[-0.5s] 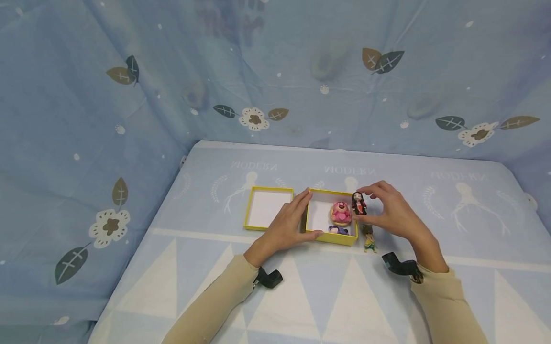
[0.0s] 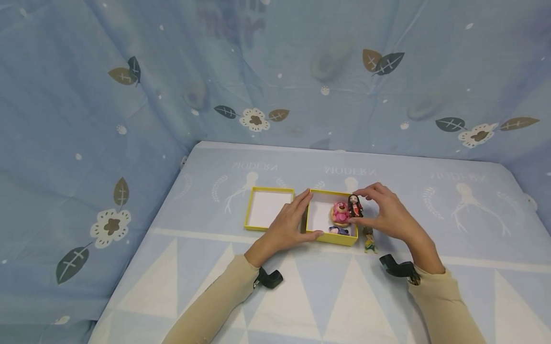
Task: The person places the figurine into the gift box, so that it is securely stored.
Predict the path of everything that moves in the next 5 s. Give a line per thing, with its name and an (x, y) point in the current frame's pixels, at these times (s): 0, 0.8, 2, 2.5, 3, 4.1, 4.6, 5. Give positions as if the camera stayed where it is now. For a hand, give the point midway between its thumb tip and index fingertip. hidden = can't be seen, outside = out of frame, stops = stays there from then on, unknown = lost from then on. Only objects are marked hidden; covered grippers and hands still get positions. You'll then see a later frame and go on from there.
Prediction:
black-haired figurine in red and black robe: (356, 206) (339, 211) (321, 209) (316, 211) stops
right hand: (351, 209) (335, 214) (315, 212) (310, 214) stops

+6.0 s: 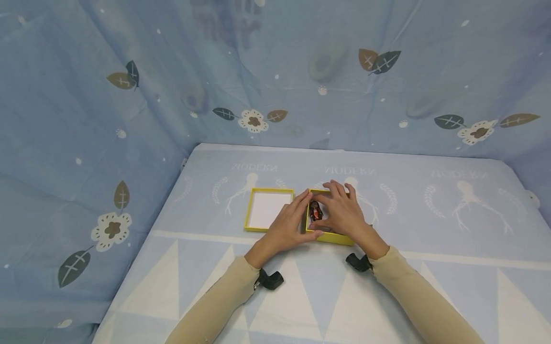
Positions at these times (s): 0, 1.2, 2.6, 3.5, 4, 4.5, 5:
right hand: (309, 212) (345, 216) (368, 237) stops

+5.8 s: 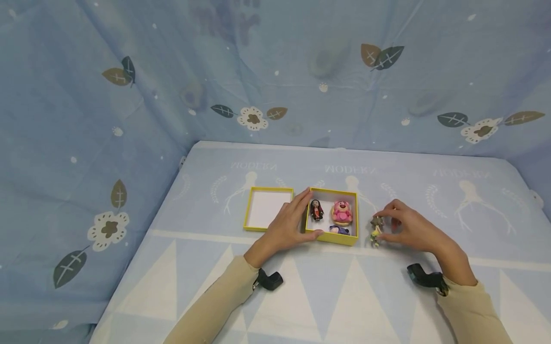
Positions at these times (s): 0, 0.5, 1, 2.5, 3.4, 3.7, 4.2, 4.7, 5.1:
brown-haired figurine in yellow and green: (376, 230) (375, 228) (369, 224) (342, 205) (327, 214) (326, 214) (321, 217) stops
right hand: (374, 230) (373, 227) (368, 224) (341, 204) (323, 214) (322, 215) (317, 217) (316, 219) (316, 221)

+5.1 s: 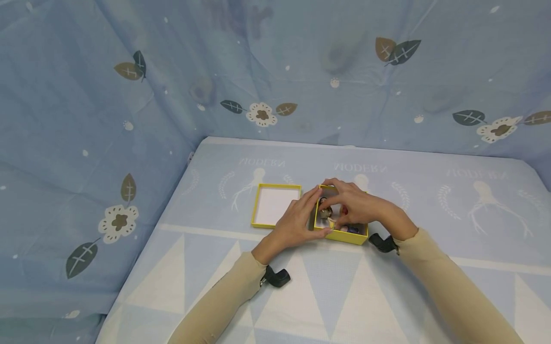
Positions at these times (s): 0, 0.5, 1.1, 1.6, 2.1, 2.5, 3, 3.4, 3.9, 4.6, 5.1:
left hand: (324, 209) (325, 209) (325, 209) (324, 209) (324, 209) (324, 210) (324, 209) (324, 209) (324, 210) (323, 209) (307, 200)
right hand: (325, 220) (326, 222) (327, 224) (326, 223) (326, 223) (325, 223) (325, 223) (325, 223) (325, 220) (333, 220) (336, 210)

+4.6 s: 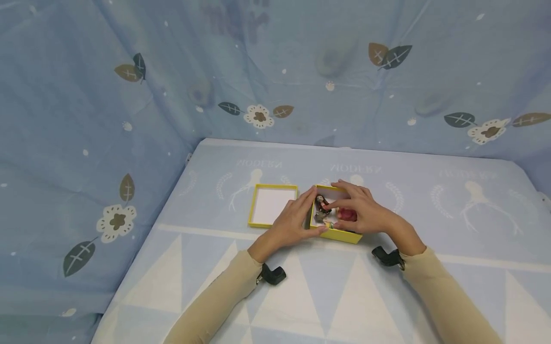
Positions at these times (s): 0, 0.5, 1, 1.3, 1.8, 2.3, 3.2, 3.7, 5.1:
yellow gift box lid: (273, 206) (273, 206) (273, 206) (273, 206) (273, 206) (274, 207) (274, 206) (276, 205) (277, 188)
left hand: (319, 208) (303, 199) (270, 195) (266, 199) unknown
right hand: (329, 219) (331, 209) (308, 208) (291, 211) (285, 218) (289, 217) (289, 214) (290, 212) (295, 197)

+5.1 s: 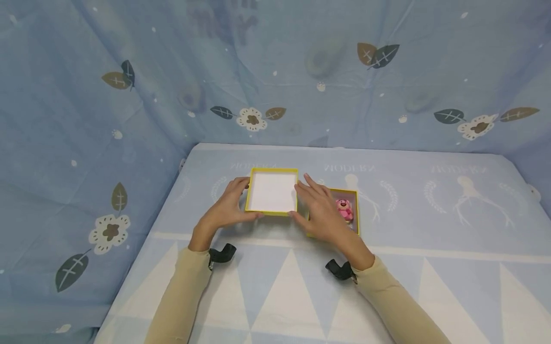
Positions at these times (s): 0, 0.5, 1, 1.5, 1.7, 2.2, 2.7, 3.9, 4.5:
yellow gift box lid: (272, 191) (283, 186) (295, 183) (313, 179) (318, 178) (324, 177) (328, 173) (338, 168) (333, 175)
left hand: (256, 197) (267, 192) (276, 190) (294, 185) (299, 184) (301, 187) (305, 188) (308, 188) (304, 185)
right hand: (290, 200) (302, 192) (314, 191) (332, 188) (337, 186) (344, 182) (348, 177) (362, 173) (358, 187)

